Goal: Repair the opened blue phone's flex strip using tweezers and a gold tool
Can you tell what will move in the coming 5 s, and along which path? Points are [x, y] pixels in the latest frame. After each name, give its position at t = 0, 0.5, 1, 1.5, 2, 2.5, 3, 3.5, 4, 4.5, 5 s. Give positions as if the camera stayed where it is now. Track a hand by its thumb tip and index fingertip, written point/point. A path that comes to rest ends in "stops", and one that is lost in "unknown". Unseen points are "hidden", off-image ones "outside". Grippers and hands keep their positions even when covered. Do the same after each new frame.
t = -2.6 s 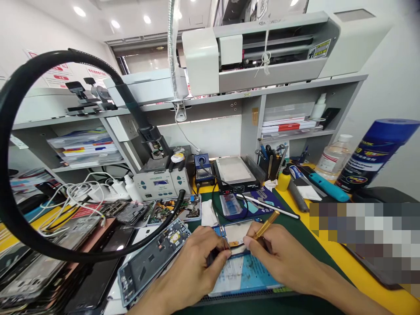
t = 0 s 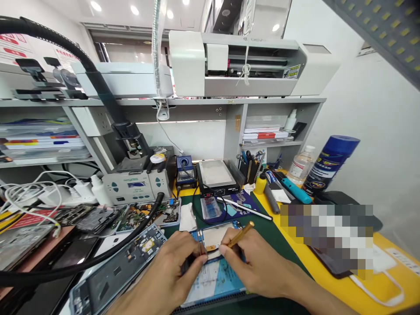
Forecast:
right hand: [222, 248]/[226, 262] [221, 241]/[238, 260] [222, 244]/[232, 264] [220, 246]/[231, 265] [221, 246]/[230, 265] [220, 242]/[231, 260] [220, 244]/[228, 264] stops

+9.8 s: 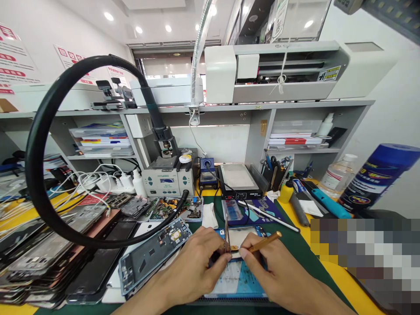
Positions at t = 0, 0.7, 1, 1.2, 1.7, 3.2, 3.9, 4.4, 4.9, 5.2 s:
metal tweezers: [227, 234] [227, 234] [227, 234] [227, 234] [208, 219] [203, 249] [210, 244] [212, 246] [212, 248] [211, 250]
gold-handled tool: [262, 243] [262, 243] [262, 243] [262, 243] [281, 220] [291, 234] [263, 233] [261, 237] stops
left hand: [227, 254]/[227, 261] [227, 254]/[226, 261] [227, 254]/[226, 261] [227, 254]/[227, 262] [220, 235]/[220, 241] [222, 244]/[232, 239] [222, 248]/[228, 256] [224, 252]/[230, 258] stops
right hand: [241, 247]/[249, 266] [241, 248]/[249, 267] [242, 249]/[249, 267] [242, 248]/[249, 267] [254, 222]/[250, 231] [257, 225]/[256, 228] [240, 240]/[247, 252] [239, 240]/[249, 257] [237, 242]/[246, 259] [238, 243]/[249, 262]

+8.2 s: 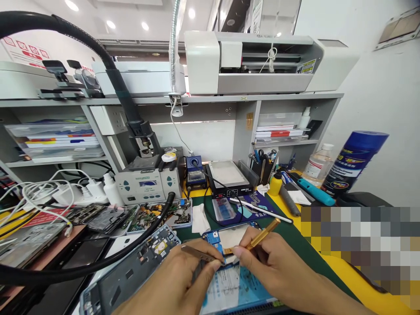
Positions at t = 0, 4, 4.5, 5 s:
left hand: [216, 261]/[224, 264] [252, 225]/[249, 204] [230, 175]/[238, 166] [230, 181]/[240, 172]
right hand: [235, 247]/[242, 262] [262, 206]/[244, 212] [221, 191]/[205, 187] [220, 182]/[212, 176]

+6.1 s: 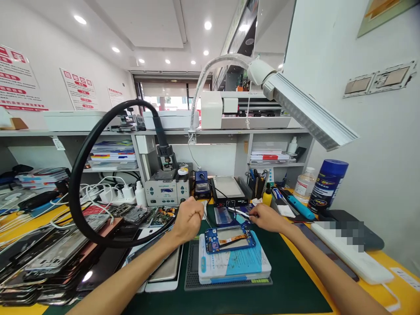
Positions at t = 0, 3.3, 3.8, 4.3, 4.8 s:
white pen-shaped tool: [247, 216] hidden hidden [249, 232] [242, 229]
left hand: [209, 206]/[208, 200] outside unknown

